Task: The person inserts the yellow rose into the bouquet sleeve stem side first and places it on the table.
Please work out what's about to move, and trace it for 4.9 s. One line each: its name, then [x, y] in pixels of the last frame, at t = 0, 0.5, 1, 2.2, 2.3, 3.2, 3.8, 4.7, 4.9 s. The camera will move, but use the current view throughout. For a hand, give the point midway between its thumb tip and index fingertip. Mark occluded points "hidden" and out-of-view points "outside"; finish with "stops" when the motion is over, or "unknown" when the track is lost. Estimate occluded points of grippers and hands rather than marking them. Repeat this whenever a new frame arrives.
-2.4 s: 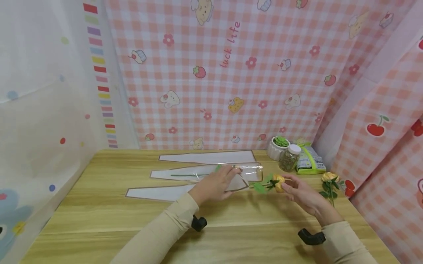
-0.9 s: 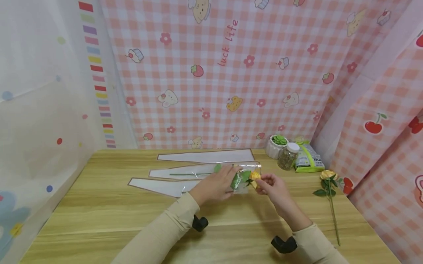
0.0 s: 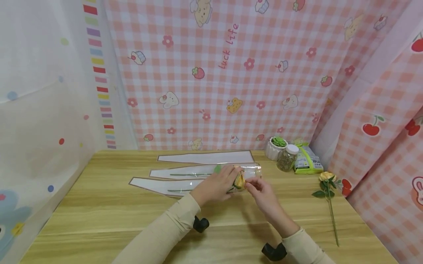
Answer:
yellow rose: [235, 183] [232, 187] [188, 188] [222, 188] stops
clear bouquet sleeve: [186, 187] [187, 187] [190, 186] [205, 189] [205, 189] [207, 189] stops
left hand: [236, 180] [239, 181] [242, 183] [199, 189] [195, 190] [181, 189] stops
right hand: [243, 181] [237, 183] [237, 177] [253, 184] [254, 185] [258, 188] [264, 166] [250, 156] [248, 156]

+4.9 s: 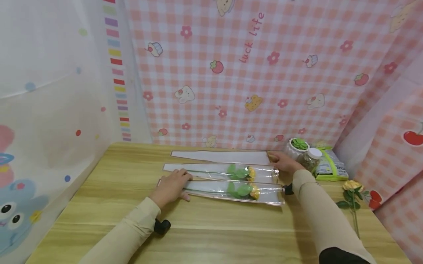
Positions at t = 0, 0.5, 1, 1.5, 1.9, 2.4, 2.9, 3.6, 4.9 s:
yellow rose wrapped in a sleeve: [221, 172] [221, 172] [221, 172] [221, 172] [221, 172] [221, 172] [221, 172] [221, 172] [221, 161]
clear bouquet sleeve: [222, 156] [223, 157] [228, 157] [226, 153] [227, 148] [227, 146] [220, 156] [215, 165] [204, 176]
left hand: [192, 187] [192, 187] [192, 186] [193, 186] [192, 186] [201, 171] [218, 156] [216, 161] [198, 173]
right hand: [264, 157] [263, 160] [268, 154] [269, 147] [266, 142] [262, 144] [247, 156] [240, 165] [256, 159]

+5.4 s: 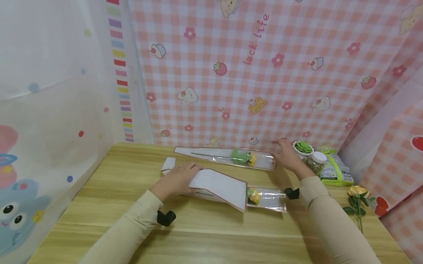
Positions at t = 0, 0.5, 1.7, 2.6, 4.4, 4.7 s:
yellow rose: [252, 196] [255, 197] [240, 165] stops
clear bouquet sleeve: [217, 197] [217, 198] [225, 163] stops
clear bouquet sleeve: [206, 180] [208, 179] [214, 167] [216, 180] [206, 185] [206, 191]
left hand: [200, 178] [203, 180] [220, 165] [206, 177] [169, 180] unknown
right hand: [266, 149] [252, 192] [227, 183] [254, 174] [253, 178] [249, 182]

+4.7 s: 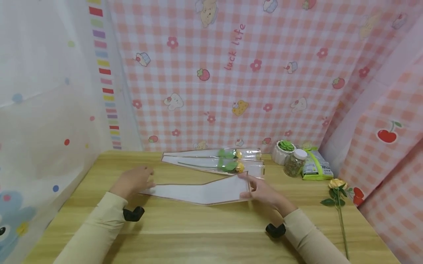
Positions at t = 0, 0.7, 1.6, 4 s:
clear bouquet sleeve: [195, 193] [178, 198] [171, 201] [169, 202]
yellow rose: [340, 209] [340, 209] [340, 209] [347, 190]
right hand: [236, 181] [227, 185] [248, 181] [338, 189]

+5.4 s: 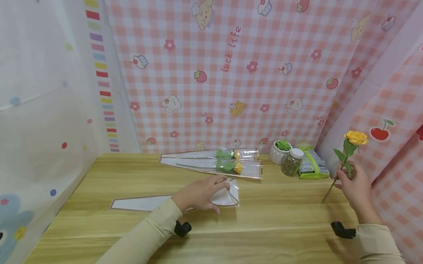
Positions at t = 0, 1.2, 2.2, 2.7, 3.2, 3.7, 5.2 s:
clear bouquet sleeve: [171, 201] [173, 196] [181, 192] [185, 191] [187, 191] [186, 190] [183, 189]
yellow rose: [343, 164] [327, 157] [311, 149] [299, 149] [283, 154] [280, 155] [248, 171]
left hand: [224, 197] [224, 193] [230, 191] [235, 191] [236, 190] [235, 188] [233, 181]
right hand: [331, 165] [314, 155] [299, 149] [288, 149] [275, 154] [275, 153] [252, 187]

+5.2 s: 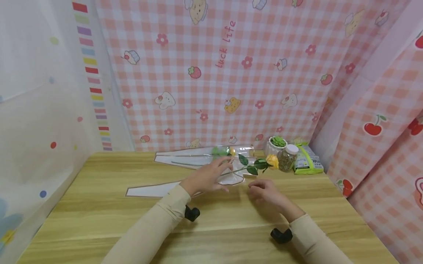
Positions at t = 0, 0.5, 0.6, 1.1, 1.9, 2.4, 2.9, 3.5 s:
clear bouquet sleeve: [178, 187] [179, 186] [179, 186] [180, 186] [182, 183] [183, 178] [186, 175] [183, 175]
yellow rose: [244, 168] [245, 170] [243, 171] [239, 171] [234, 172] [232, 173] [229, 174] [227, 174]
left hand: [229, 178] [229, 180] [229, 179] [230, 177] [231, 172] [233, 171] [233, 171] [231, 168]
right hand: [248, 183] [269, 163] [268, 162] [259, 166] [248, 165] [241, 167] [236, 171] [234, 173]

